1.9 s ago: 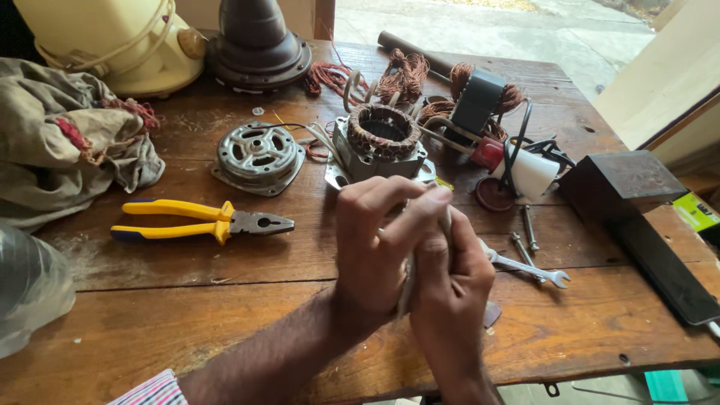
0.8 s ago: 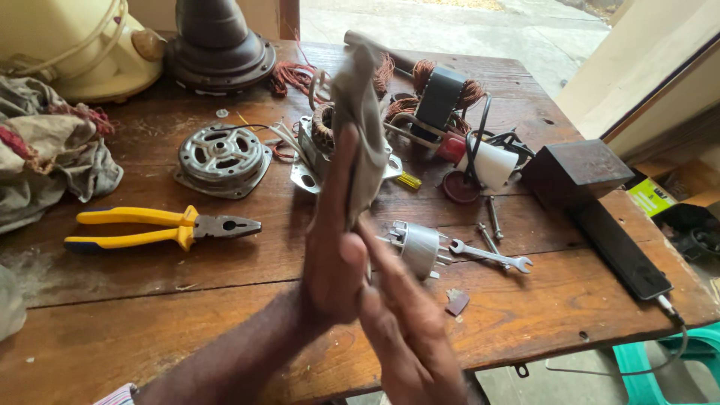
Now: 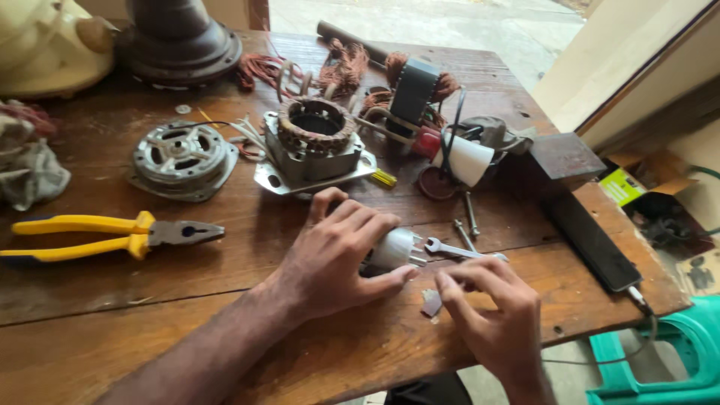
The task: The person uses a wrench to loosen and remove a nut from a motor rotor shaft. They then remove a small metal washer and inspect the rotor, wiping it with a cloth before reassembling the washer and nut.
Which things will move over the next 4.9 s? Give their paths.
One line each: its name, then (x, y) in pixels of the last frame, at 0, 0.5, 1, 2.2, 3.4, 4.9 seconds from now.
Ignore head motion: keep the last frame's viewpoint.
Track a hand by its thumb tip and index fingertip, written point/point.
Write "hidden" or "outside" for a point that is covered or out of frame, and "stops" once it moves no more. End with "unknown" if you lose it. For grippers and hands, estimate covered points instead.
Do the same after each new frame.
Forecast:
silver motor rotor with shaft: (393, 250) (391, 254) (389, 249) (370, 268) (347, 283) (361, 233)
small piece of sandpaper: (431, 301) (434, 297) (433, 305) (455, 267) (458, 265) (452, 268)
left hand: (408, 279)/(392, 225) (395, 240)/(379, 219) (385, 228)/(376, 218) (374, 217)/(379, 221) (358, 211)/(362, 154) (383, 216)/(395, 201)
right hand: (452, 275)/(455, 266) (437, 314)/(434, 289) (449, 320)/(437, 292) (467, 289)/(461, 276) (468, 277)/(482, 237) (465, 279)/(465, 250)

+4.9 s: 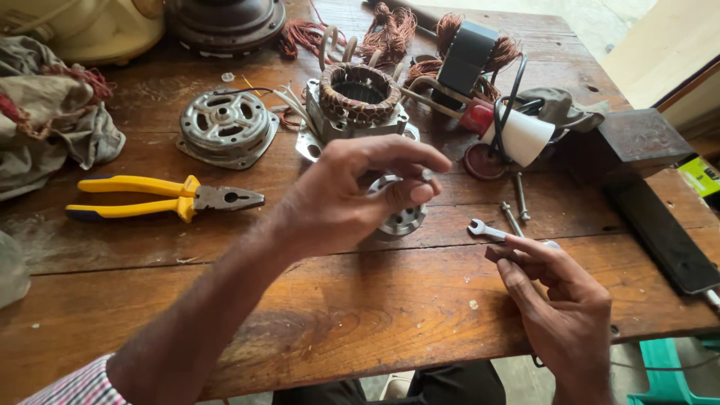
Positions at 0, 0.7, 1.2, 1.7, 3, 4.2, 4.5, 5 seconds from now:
silver motor rotor with shaft: (399, 210) (391, 200) (372, 197) (354, 173) (406, 260) (440, 278) (435, 271) (432, 271)
left hand: (423, 194)/(436, 179) (398, 156)/(417, 153) (423, 159)/(409, 137) (415, 151)/(405, 140) (435, 193)/(434, 162) (460, 231)/(486, 181) (459, 221)/(491, 174) (457, 234)/(472, 231)

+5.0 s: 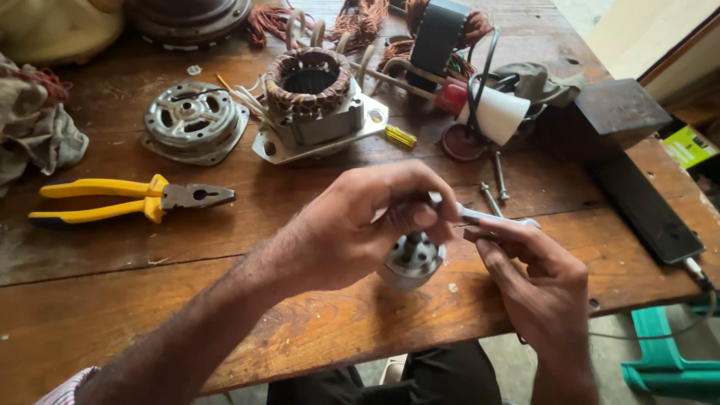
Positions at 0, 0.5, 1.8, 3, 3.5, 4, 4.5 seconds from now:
silver motor rotor with shaft: (411, 258) (411, 234) (429, 195) (420, 275) (425, 275) (387, 229) (396, 228)
small piece of sandpaper: (472, 234) (464, 232) (476, 234) (495, 237) (489, 235) (494, 234) (499, 235)
left hand: (434, 218)/(450, 215) (458, 200)/(434, 139) (395, 147)/(404, 147) (443, 207)/(435, 217) (388, 231)/(413, 227) (375, 187)/(393, 173) (428, 185)/(391, 172)
right hand: (483, 246)/(482, 219) (476, 241)/(472, 216) (480, 232)/(498, 184) (500, 231)/(509, 199) (493, 230)/(500, 199) (495, 226)/(501, 200) (502, 227)/(506, 205)

